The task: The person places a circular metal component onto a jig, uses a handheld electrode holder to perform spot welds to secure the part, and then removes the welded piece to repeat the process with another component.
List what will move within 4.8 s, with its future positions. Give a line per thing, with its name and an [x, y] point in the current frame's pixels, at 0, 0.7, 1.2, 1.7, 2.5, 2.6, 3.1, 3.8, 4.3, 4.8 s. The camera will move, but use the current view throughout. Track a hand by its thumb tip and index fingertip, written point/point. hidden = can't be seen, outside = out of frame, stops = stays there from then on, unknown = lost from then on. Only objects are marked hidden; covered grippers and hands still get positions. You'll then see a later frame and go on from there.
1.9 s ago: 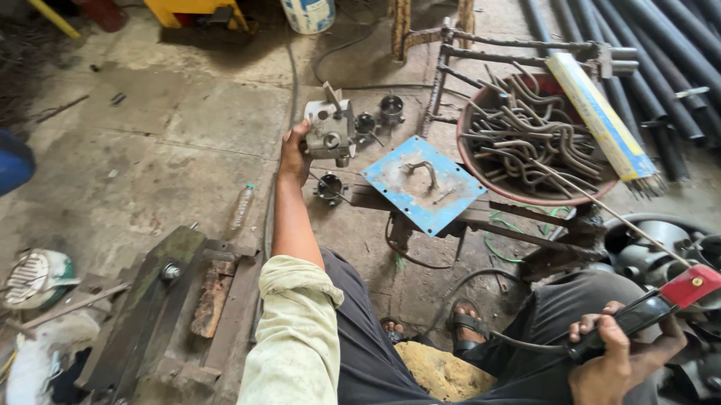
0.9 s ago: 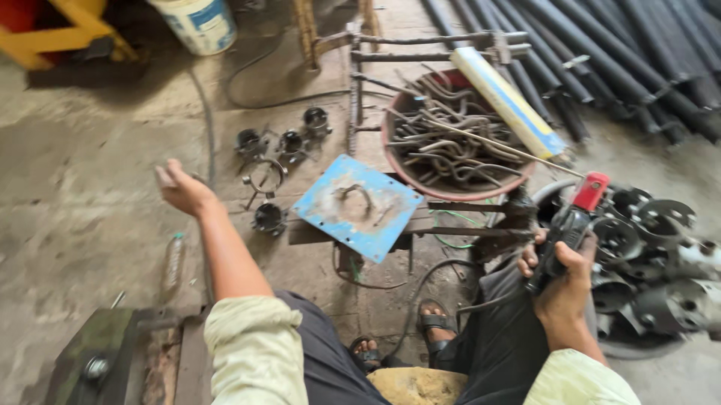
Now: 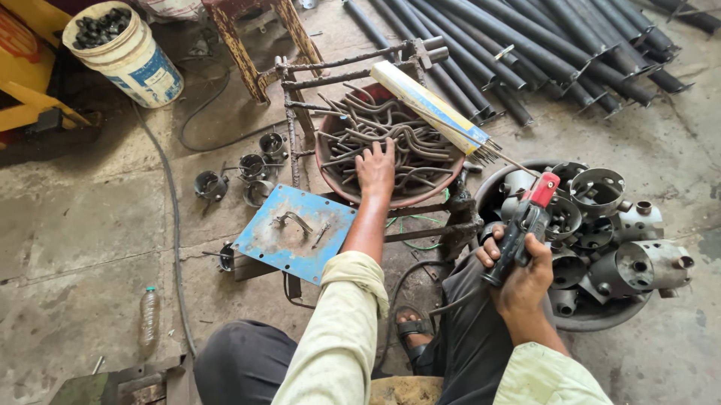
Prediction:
red and black electrode holder: [523, 225] [512, 224] [502, 226] [498, 222] [495, 223] [493, 223] [489, 225] [496, 221] [496, 223] [562, 240]
bent metal rod: hidden [360, 183] [363, 189] [398, 199] [334, 189] [310, 202] [298, 216] [298, 210] [311, 213] [317, 218]
left hand: [385, 158]/[387, 138] [365, 170]/[361, 170] [386, 177]/[379, 172] [412, 187]/[404, 178] [332, 194]/[338, 177] [300, 195]/[312, 177] [284, 216]/[299, 202] [295, 213]/[296, 206] [283, 215]/[298, 201] [397, 205]/[398, 178]
right hand: [535, 238]/[512, 225] [525, 233]/[502, 224] [511, 236]/[488, 231] [509, 231]/[488, 225] [506, 231]/[480, 227] [503, 230]/[478, 226] [502, 233]/[476, 233] [507, 232]/[485, 231] [507, 234]/[485, 233] [582, 262]/[545, 242]

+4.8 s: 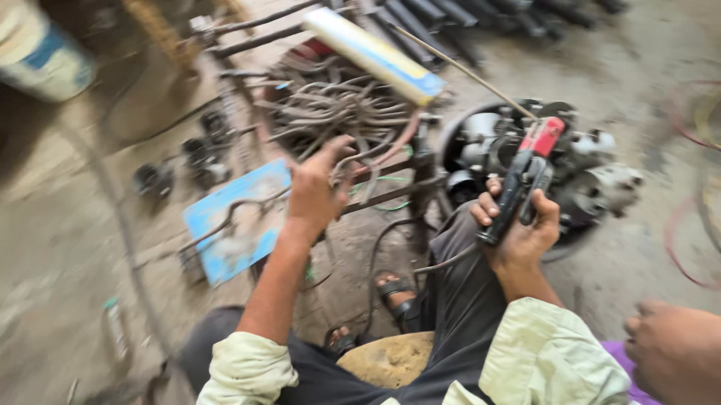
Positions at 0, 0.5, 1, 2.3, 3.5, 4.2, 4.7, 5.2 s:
red and black electrode holder: [524, 177] [637, 205] [617, 200] [404, 190] [426, 180] [432, 230] [414, 246] [402, 253]
perforated metal cylinder: [521, 155] [521, 155] [528, 150] [229, 184] [253, 194] stops
bent metal rod: [237, 207] [237, 207] [237, 207] [237, 207] [237, 207] [237, 207] [237, 207] [283, 207]
blue square jig plate: [240, 220] [240, 220] [240, 220] [240, 220] [267, 212] [261, 212] [266, 213] [267, 211]
left hand: [354, 168]/[350, 139] [511, 191]/[529, 168] [520, 146]/[522, 139] [263, 176]/[258, 175] [270, 218]/[218, 167] [259, 215]/[232, 163] [267, 217]/[230, 164] [269, 207]/[233, 162]
right hand: [544, 196]/[507, 181] [676, 221]/[636, 196] [644, 215]/[611, 192] [412, 201]/[392, 199] [435, 192]/[414, 189] [406, 268]/[446, 211] [393, 282]/[426, 221] [384, 288]/[411, 229]

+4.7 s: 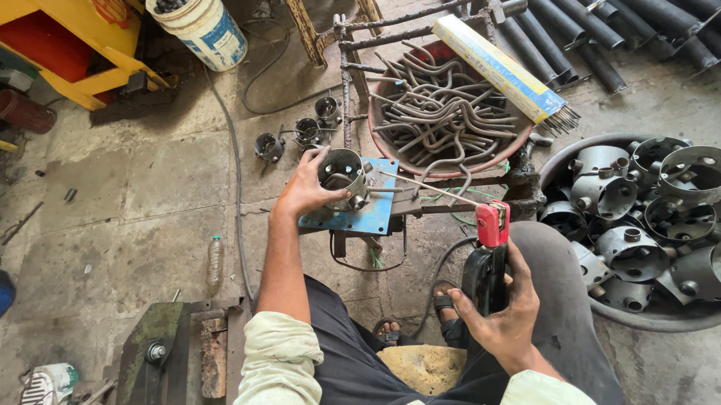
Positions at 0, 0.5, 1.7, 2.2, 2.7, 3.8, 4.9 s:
red and black electrode holder: [487, 261] [472, 264] [458, 258] [448, 240] [425, 131] [491, 180] [477, 218]
left hand: [348, 199]/[328, 145] [352, 191]/[330, 144] [354, 189]/[326, 148] [360, 185]/[323, 151] [358, 182]/[317, 149] stops
right hand: [456, 291]/[506, 239] [445, 294]/[488, 243] [432, 290]/[474, 237] [418, 270]/[465, 221] [400, 161]/[431, 118] [460, 201]/[488, 168] [452, 249]/[479, 200]

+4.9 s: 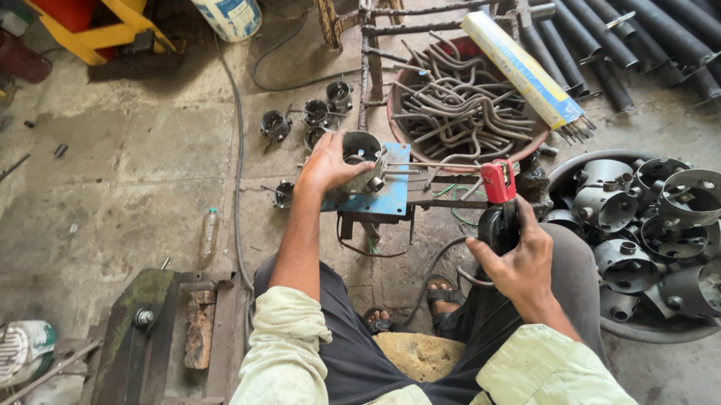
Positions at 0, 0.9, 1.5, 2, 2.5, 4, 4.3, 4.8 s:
red and black electrode holder: [500, 211] [495, 216] [491, 216] [490, 217] [492, 219] [484, 221] [505, 225] [486, 231]
right hand: [471, 239]/[504, 195] [468, 244]/[501, 198] [465, 245]/[497, 201] [464, 246]/[496, 201] [466, 248]/[500, 201] [459, 247]/[483, 202] [472, 248]/[511, 205] [460, 254]/[493, 210]

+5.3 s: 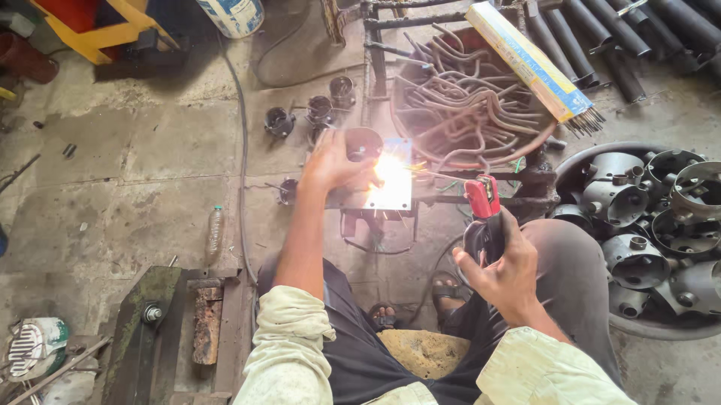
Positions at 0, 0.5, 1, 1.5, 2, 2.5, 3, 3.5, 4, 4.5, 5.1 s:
red and black electrode holder: [484, 225] [494, 224] [503, 221] [506, 221] [504, 229] [491, 237] [477, 235] [479, 238] [476, 236] [475, 235] [487, 233]
bent metal rod: [393, 169] [393, 169] [384, 179] [374, 189] [381, 175] [385, 171] [388, 167] [388, 172] [388, 173] hidden hidden
left hand: [373, 164]/[350, 131] [374, 165]/[340, 123] [375, 150]/[324, 143] [354, 176]/[339, 126] [361, 174]/[338, 129] [374, 170]/[342, 134] [378, 170]/[342, 134] [371, 173]/[345, 133] [370, 174]/[345, 132] [367, 172]/[345, 131] [361, 169]/[349, 128]
right hand: [458, 249]/[486, 207] [464, 245]/[497, 201] [472, 242]/[509, 202] [474, 242]/[512, 202] [472, 251]/[513, 206] [465, 257]/[501, 210] [453, 257]/[485, 211] [455, 261]/[490, 213] [454, 261]/[487, 212] [452, 260]/[486, 211] [461, 251]/[498, 213]

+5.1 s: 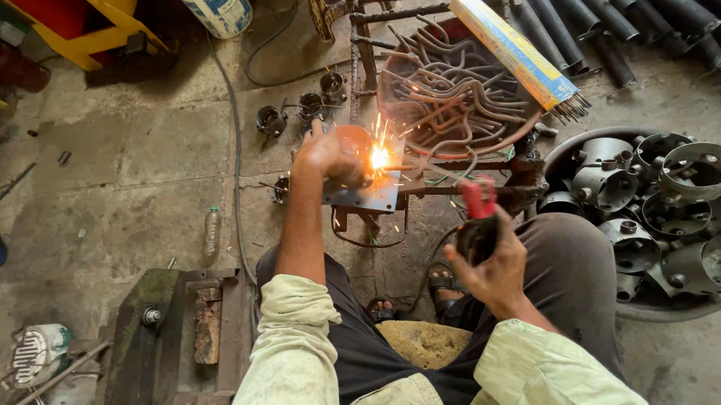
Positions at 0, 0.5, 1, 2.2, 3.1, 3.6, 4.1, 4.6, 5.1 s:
red and black electrode holder: [478, 225] [454, 261] [438, 261] stops
left hand: [354, 166]/[340, 126] [365, 170]/[342, 129] stops
right hand: [452, 244]/[487, 204] [417, 267]/[458, 251] [404, 268]/[454, 249] [402, 265]/[445, 248] [403, 264]/[439, 250] [400, 264]/[437, 250] [400, 265]/[435, 252] [399, 265]/[441, 247] [402, 264]/[448, 247]

